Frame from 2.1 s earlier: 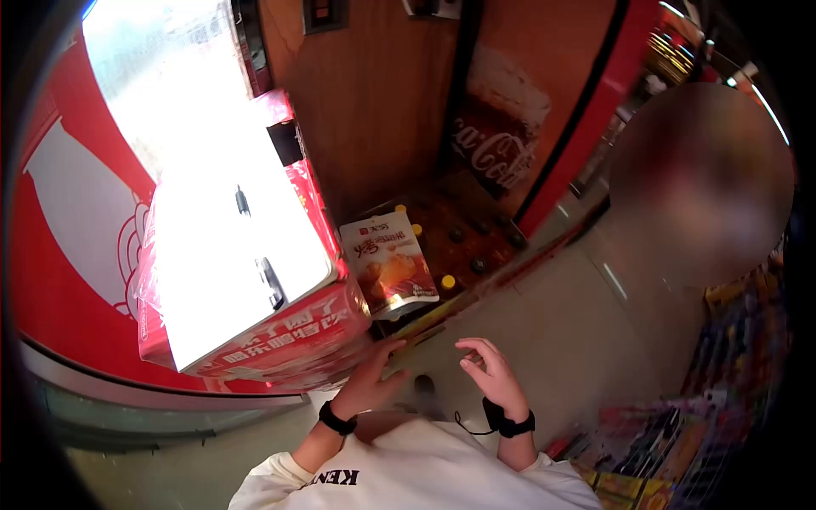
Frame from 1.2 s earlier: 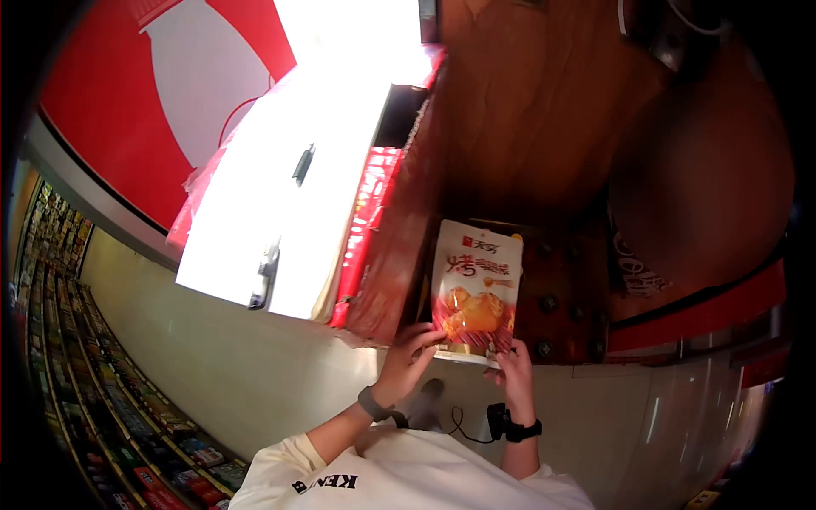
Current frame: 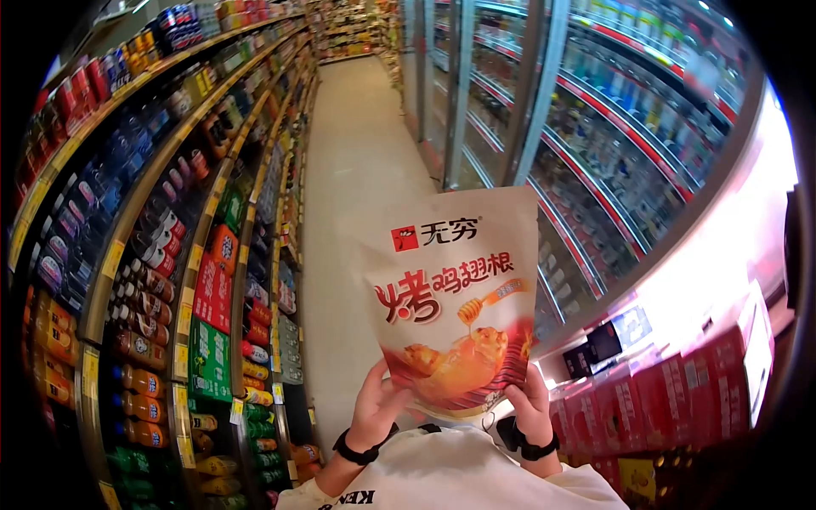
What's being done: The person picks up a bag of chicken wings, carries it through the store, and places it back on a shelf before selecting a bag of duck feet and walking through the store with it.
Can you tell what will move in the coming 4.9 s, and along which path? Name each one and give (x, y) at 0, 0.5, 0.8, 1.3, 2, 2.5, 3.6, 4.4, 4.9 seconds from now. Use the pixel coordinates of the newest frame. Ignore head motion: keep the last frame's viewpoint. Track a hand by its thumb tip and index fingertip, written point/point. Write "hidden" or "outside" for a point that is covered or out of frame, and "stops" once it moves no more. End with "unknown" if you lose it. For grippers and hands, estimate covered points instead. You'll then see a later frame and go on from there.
white and red bag of chicken wings: (453, 303) (408, 187) (398, 166) (355, 124) (348, 95) (365, 85) (330, 73) (358, 58) (343, 51)
left hand: (404, 391)/(382, 343) (378, 222)/(371, 198) (374, 183)/(366, 167) (330, 128)/(326, 121) (331, 91)/(331, 90) (347, 79)/(348, 79) (327, 65)/(328, 64) (344, 53)/(345, 54) (332, 46)/(333, 47)
right hand: (506, 389)/(509, 358) (457, 217)/(453, 193) (430, 176)/(428, 154) (367, 123)/(371, 109) (359, 87)/(360, 81) (371, 75)/(372, 72) (336, 59)/(335, 61) (354, 49)/(354, 49) (342, 43)/(341, 44)

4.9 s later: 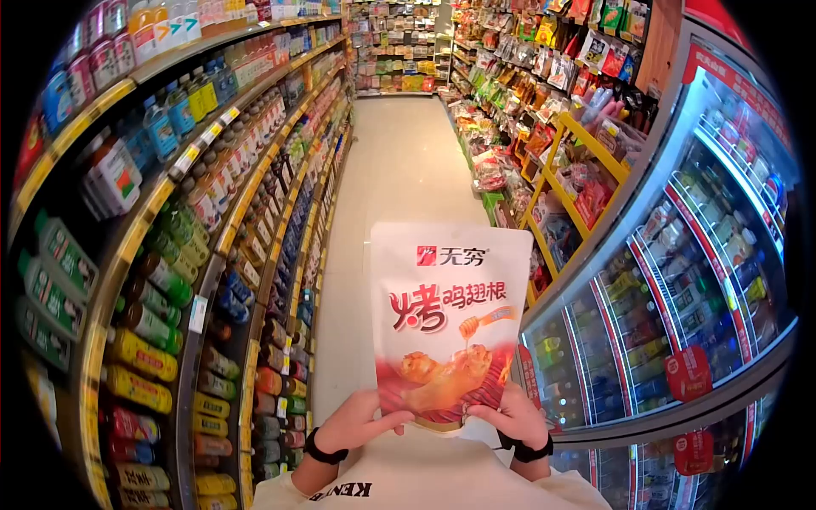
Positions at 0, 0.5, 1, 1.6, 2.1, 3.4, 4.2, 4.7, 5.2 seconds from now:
white and red bag of chicken wings: (447, 324) (415, 220) (448, 149) (428, 101) (407, 93) (414, 58) (417, 55) (428, 56) (425, 50)
left hand: (408, 417)/(408, 410) (394, 278)/(396, 282) (427, 183)/(428, 186) (402, 118)/(403, 122) (391, 105)/(392, 107) (409, 65)/(410, 65) (415, 61)/(415, 60) (423, 58)/(424, 59) (420, 52)/(422, 54)
right hand: (471, 410)/(464, 392) (445, 269)/(439, 261) (466, 180)/(464, 184) (433, 122)/(430, 122) (418, 106)/(419, 108) (424, 67)/(423, 67) (428, 61)/(427, 62) (435, 62)/(434, 62) (429, 55)/(429, 56)

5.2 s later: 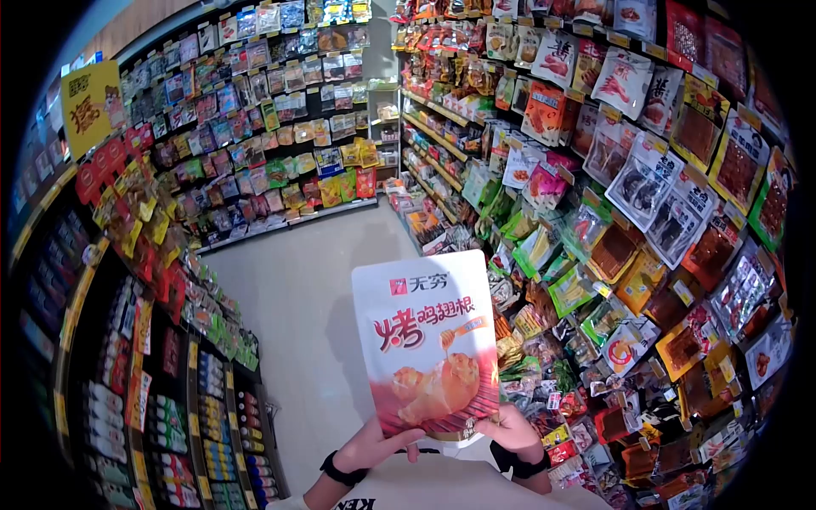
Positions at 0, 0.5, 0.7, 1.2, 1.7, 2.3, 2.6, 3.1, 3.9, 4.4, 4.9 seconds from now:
white and red bag of chicken wings: (427, 344) (466, 250) (504, 209) (538, 188) (563, 160) (573, 139) (572, 141) (572, 141) (573, 138) (584, 129) (584, 129)
left hand: (420, 431)/(426, 420) (455, 305)/(453, 316) (486, 253)/(485, 264) (520, 208)/(523, 210) (533, 160)/(539, 159) (538, 137)/(545, 138) (537, 138)/(544, 140) (537, 138)/(544, 139) (539, 137)/(545, 139) (546, 141)/(551, 136) (586, 137)/(592, 139)
right hand: (472, 423)/(464, 411) (489, 310)/(484, 299) (519, 260)/(513, 252) (556, 221)/(557, 217) (562, 179)/(566, 177) (562, 154)/(567, 151) (561, 155)/(566, 152) (561, 154)/(566, 153) (563, 151)/(568, 150) (564, 149)/(576, 155) (617, 162)/(628, 173)

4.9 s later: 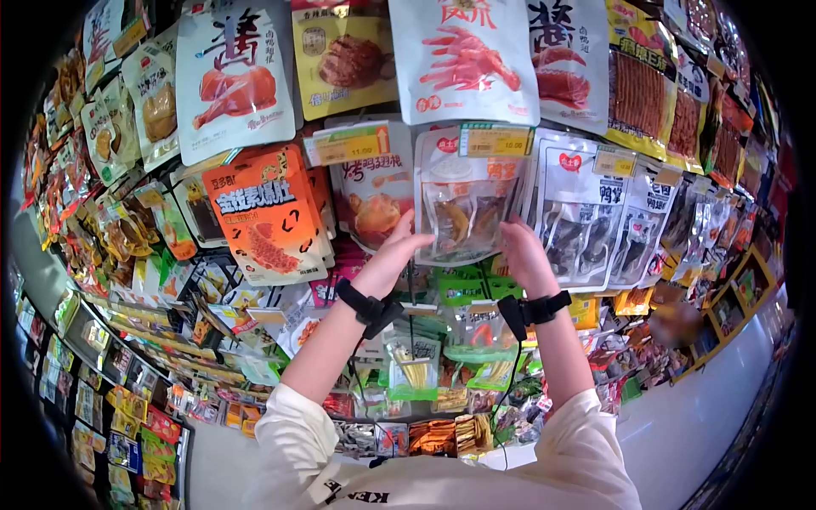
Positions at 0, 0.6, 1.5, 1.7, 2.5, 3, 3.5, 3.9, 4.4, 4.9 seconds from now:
clear and white bag of duck feet: (464, 195) (466, 213) (507, 250) (396, 348) hidden hidden hidden hidden hidden hidden
left hand: (430, 229)/(418, 207) (431, 239)/(439, 242) (417, 311)/(436, 307) (332, 435)/(358, 411) unknown
right hand: (507, 221)/(509, 210) (513, 251)/(500, 236) (553, 341)/(553, 307) (503, 392)/(495, 355) unknown

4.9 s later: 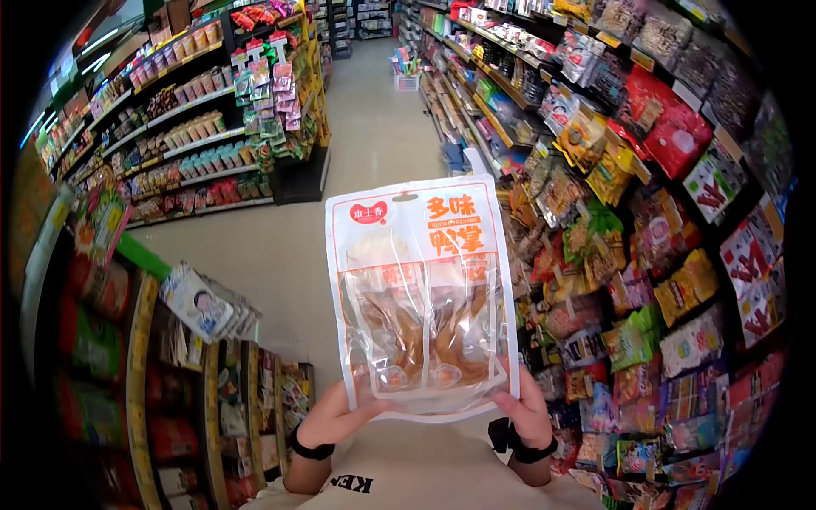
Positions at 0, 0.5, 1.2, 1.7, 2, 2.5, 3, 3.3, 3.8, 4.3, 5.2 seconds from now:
clear and white bag of duck feet: (423, 298) (355, 156) (390, 81) (389, 64) (385, 50) (391, 40) (392, 34) (386, 24) (379, 26) (385, 24) (368, 18)
left hand: (384, 401)/(386, 370) (323, 213)/(330, 200) (376, 109)/(368, 104) (372, 86)/(371, 82) (370, 62)/(370, 58) (383, 43)/(381, 44) (382, 38)/(382, 39) (375, 31)/(375, 31) (373, 30)/(372, 32) (385, 29)/(380, 31) (367, 22)/(365, 25)
right hand: (496, 392)/(497, 353) (409, 209)/(411, 187) (429, 104)/(428, 95) (413, 78)/(414, 75) (399, 63)/(403, 62) (409, 50)/(409, 47) (403, 41)/(404, 41) (394, 32)/(394, 33) (391, 33)/(389, 34) (399, 28)/(397, 29) (383, 22)/(380, 22)

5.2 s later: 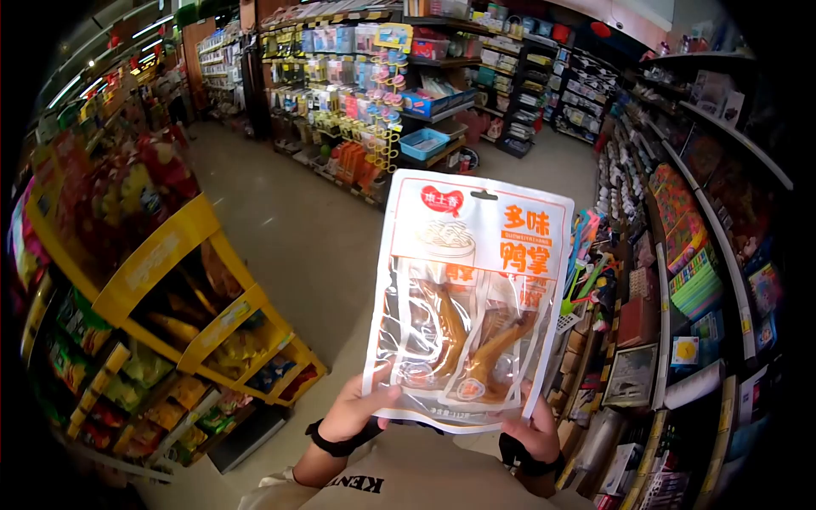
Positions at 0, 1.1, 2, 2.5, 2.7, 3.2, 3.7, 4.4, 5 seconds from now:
clear and white bag of duck feet: (469, 300) (536, 159) (540, 123) (547, 112) (551, 110) (552, 107) (545, 95) stops
left hand: (395, 387)/(402, 359) (528, 189)/(515, 182) (523, 130)/(523, 132) (537, 116)/(536, 116) (543, 113)/(540, 114) (542, 110)/(542, 109) (537, 98)/(538, 97) (542, 98)/(538, 96) (548, 98)/(543, 98)
right hand: (503, 423)/(506, 380) (570, 209)/(563, 199) (553, 148)/(551, 146) (563, 128)/(562, 128) (566, 127)/(565, 124) (564, 116)/(563, 118) (555, 106)/(554, 106) (557, 101)/(553, 100) (562, 101)/(557, 99)

